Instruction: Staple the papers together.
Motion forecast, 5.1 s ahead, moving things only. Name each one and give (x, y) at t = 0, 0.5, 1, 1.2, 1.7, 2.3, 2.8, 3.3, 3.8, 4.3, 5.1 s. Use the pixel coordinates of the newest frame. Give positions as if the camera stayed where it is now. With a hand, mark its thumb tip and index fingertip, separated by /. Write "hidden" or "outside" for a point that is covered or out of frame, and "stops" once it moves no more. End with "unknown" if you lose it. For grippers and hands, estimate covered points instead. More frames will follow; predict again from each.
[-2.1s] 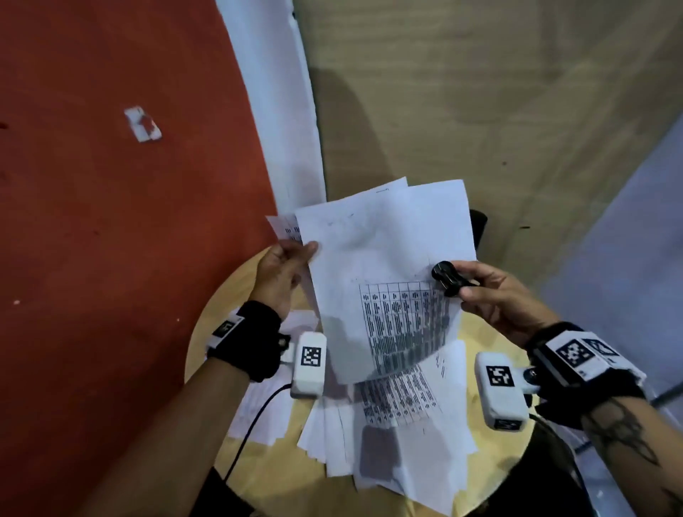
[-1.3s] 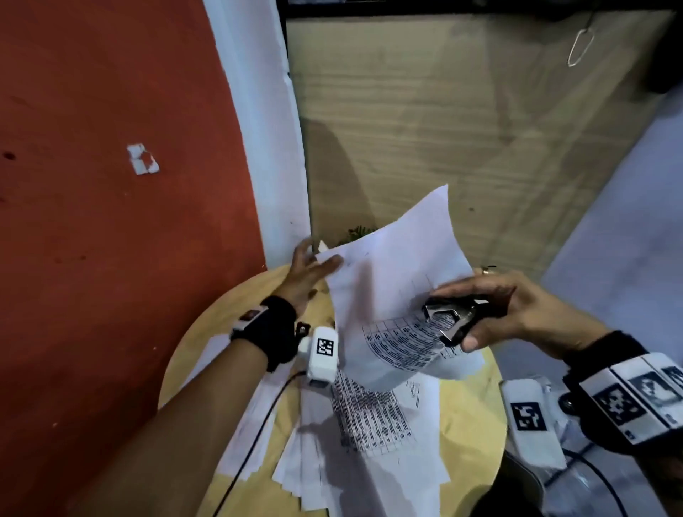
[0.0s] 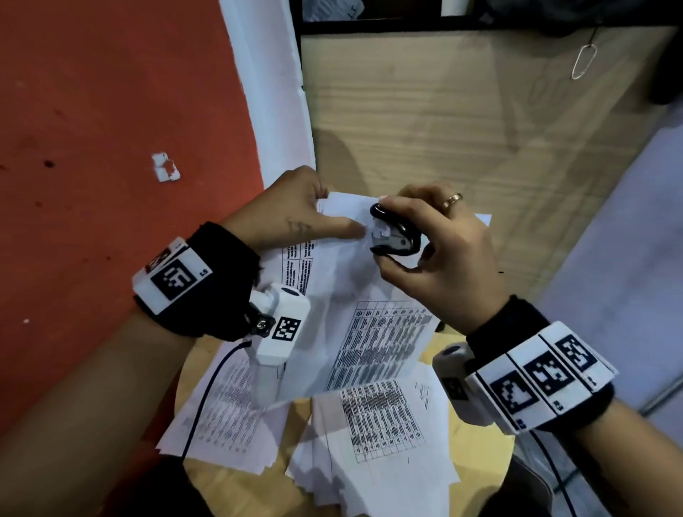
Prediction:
small black stapler: (396, 231) (395, 233) (383, 236) (383, 237) (389, 229) (402, 216) (412, 210) (406, 242) (397, 241) (399, 215) (392, 224)
set of printed papers: (357, 298) (364, 303) (348, 307) (346, 309) (355, 311) (365, 309) (370, 283) (356, 289) (366, 293) (355, 302) (351, 305)
left hand: (371, 228)/(344, 232) (373, 238)/(360, 230) (363, 244)/(358, 238) (362, 246)/(362, 235) (357, 240)/(365, 227) (360, 220)/(374, 206) (364, 203)/(346, 215) (346, 226)/(339, 222) (371, 229)/(353, 205) (372, 217)/(371, 215) (377, 216)/(365, 219)
right hand: (380, 250)/(377, 204) (381, 246)/(372, 204) (376, 250)/(369, 217) (375, 246)/(367, 219) (369, 236)/(364, 209) (368, 227)/(374, 193) (382, 218)/(390, 191) (382, 267)/(382, 226) (370, 275)/(365, 229) (384, 235)/(379, 191) (385, 232)/(371, 201)

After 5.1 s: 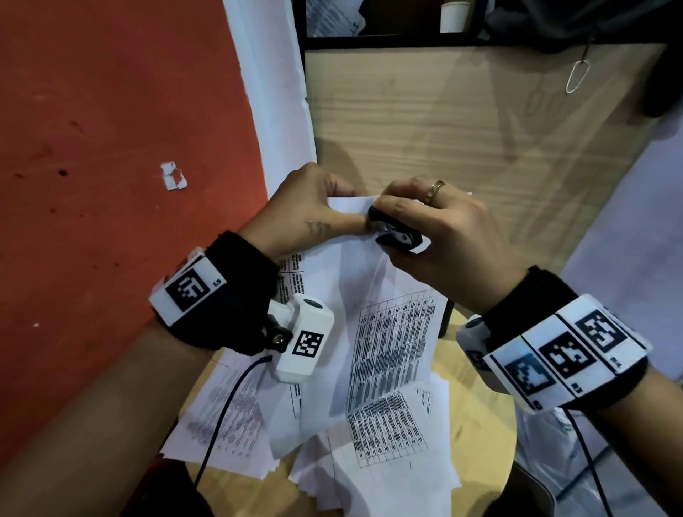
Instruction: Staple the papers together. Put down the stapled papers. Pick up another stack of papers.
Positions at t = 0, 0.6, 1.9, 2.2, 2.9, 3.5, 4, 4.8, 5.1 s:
small black stapler: (396, 230) (398, 232) (455, 223) (439, 262) (423, 272) (429, 253) (397, 416) (394, 440) (394, 440)
set of printed papers: (357, 307) (360, 316) (362, 279) (361, 288) (353, 293) (344, 266) (247, 369) (259, 378) (259, 378)
set of printed papers: (390, 446) (390, 446) (390, 446) (390, 446) (390, 446) (390, 446) (390, 446) (390, 446) (377, 358)
left hand: (382, 223)/(371, 226) (377, 227)/(374, 225) (363, 211)/(352, 210) (353, 220)/(347, 225) (330, 228)/(339, 199) (300, 263)/(289, 243) (211, 358)/(202, 343) (328, 387)/(316, 369) (337, 396)/(315, 375)
right hand: (389, 238)/(376, 209) (382, 232)/(378, 217) (419, 225)/(434, 202) (408, 284)/(420, 251) (431, 297)/(404, 259) (421, 265)/(424, 243) (388, 415)/(389, 421) (385, 428)/(395, 440) (386, 428)/(397, 442)

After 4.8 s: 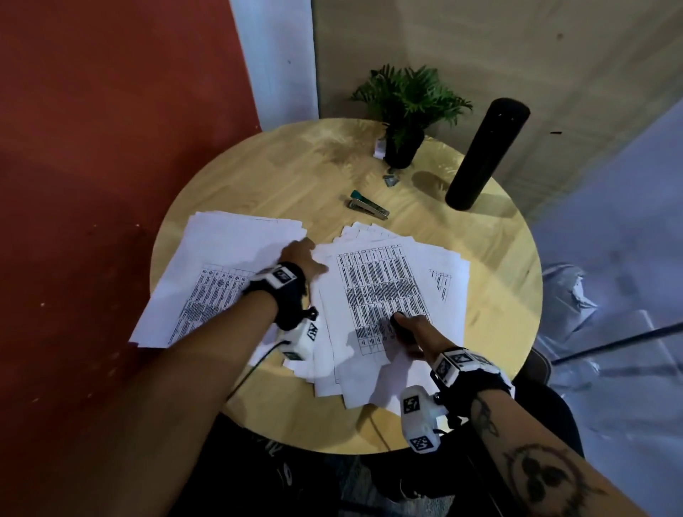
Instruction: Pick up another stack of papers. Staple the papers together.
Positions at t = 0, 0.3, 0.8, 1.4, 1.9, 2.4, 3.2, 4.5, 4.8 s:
small black stapler: (402, 328) (402, 328) (401, 328) (429, 276) (475, 188) (591, 92) outside outside outside
set of printed papers: (374, 314) (378, 313) (373, 312) (383, 277) (397, 214) (455, 145) hidden hidden hidden
left hand: (326, 269)/(311, 247) (336, 277)/(310, 253) (340, 288)/(331, 294) (330, 256)/(326, 238) (323, 216)/(337, 198) (367, 33)/outside outside unknown
right hand: (392, 315)/(404, 330) (393, 314)/(406, 331) (391, 313)/(397, 331) (420, 262)/(417, 273) (503, 195)/(456, 183) outside/(556, 69) (658, 60)/outside unknown

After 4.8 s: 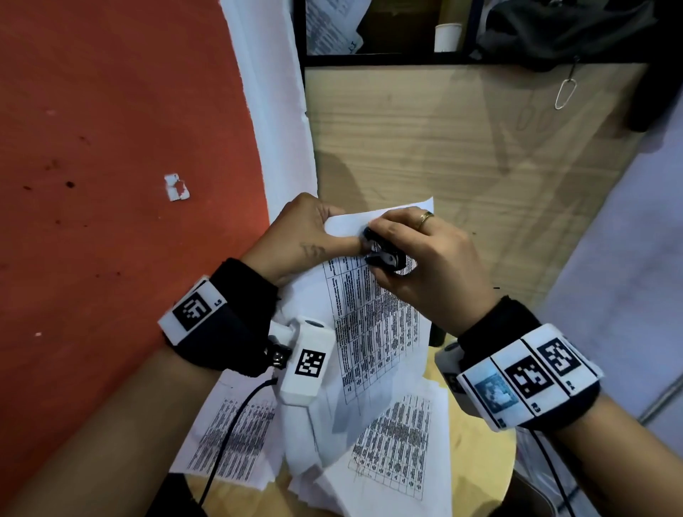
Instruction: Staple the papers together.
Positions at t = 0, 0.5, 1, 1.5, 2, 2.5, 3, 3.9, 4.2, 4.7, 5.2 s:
small black stapler: (383, 250) (386, 254) (393, 247) (406, 243) (389, 265) (406, 266) (407, 263) (379, 260) (375, 261) (380, 260) (390, 251)
set of printed papers: (363, 330) (364, 331) (366, 320) (364, 304) (355, 317) (347, 312) (359, 308) (356, 330) (351, 333) (352, 338) (353, 324)
left hand: (383, 247)/(358, 248) (367, 255)/(369, 248) (369, 250)/(371, 240) (362, 237)/(355, 240) (367, 258)/(355, 249) (344, 258)/(341, 250) (367, 259)/(349, 258) (374, 261)/(357, 259) (372, 259)/(355, 259) (364, 264)/(360, 257) (372, 252)/(374, 241)
right hand: (376, 263)/(369, 227) (375, 259)/(370, 236) (368, 255)/(373, 229) (377, 252)/(385, 227) (377, 294)/(370, 253) (383, 296)/(377, 260) (385, 295)/(379, 255) (375, 265)/(360, 244) (374, 264)/(358, 246) (369, 263)/(364, 246) (369, 259)/(367, 232)

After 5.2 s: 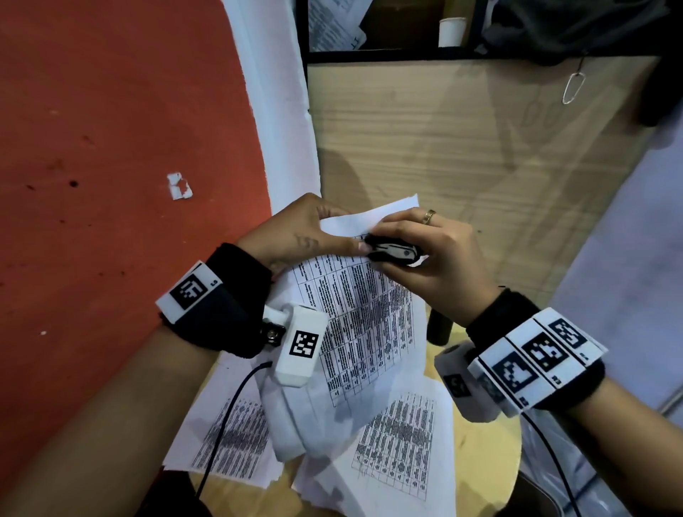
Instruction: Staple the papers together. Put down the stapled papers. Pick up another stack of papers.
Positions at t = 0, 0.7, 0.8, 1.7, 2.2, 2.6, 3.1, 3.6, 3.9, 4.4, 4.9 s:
small black stapler: (393, 250) (402, 241) (407, 235) (409, 287) (414, 261) (402, 379) (366, 447) (372, 454) (380, 456) (381, 459) (435, 382)
set of printed papers: (354, 325) (365, 304) (365, 293) (349, 304) (354, 271) (251, 334) (243, 404) (234, 413) stops
set of printed papers: (386, 453) (386, 453) (386, 453) (386, 453) (386, 453) (386, 453) (386, 453) (386, 453) (394, 377) (410, 367) (392, 382)
left hand: (374, 252)/(377, 240) (378, 231)/(368, 234) (371, 227)/(363, 229) (353, 248)/(359, 239) (315, 279)/(296, 256) (215, 324)/(213, 304) (220, 385)/(204, 368) (349, 387)/(337, 378) (373, 403)/(350, 404) (372, 392)/(356, 387) (358, 366)/(359, 356)
right hand: (372, 258)/(370, 231) (371, 248)/(380, 221) (374, 243)/(385, 217) (409, 310)/(391, 280) (409, 274)/(405, 249) (387, 383)/(387, 373) (355, 446)/(362, 461) (362, 457)/(364, 451) (361, 457)/(364, 450) (361, 461)/(363, 451) (428, 382)/(435, 376)

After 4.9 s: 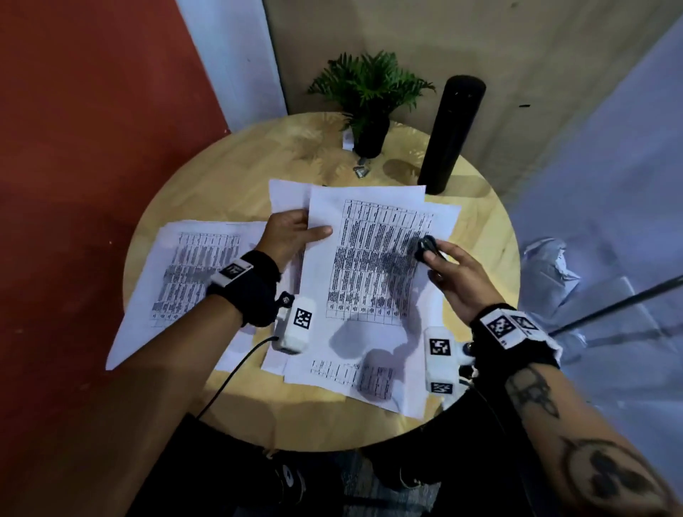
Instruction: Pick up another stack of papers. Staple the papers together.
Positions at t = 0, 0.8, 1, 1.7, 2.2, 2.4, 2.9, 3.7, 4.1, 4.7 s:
small black stapler: (429, 250) (545, 83) (596, 20) hidden hidden hidden hidden hidden hidden outside
set of printed papers: (361, 288) (342, 94) hidden hidden hidden hidden hidden hidden hidden hidden
left hand: (326, 236)/(328, 223) (248, 8)/outside outside unknown
right hand: (420, 253)/(429, 242) (622, 160)/(551, 45) outside unknown

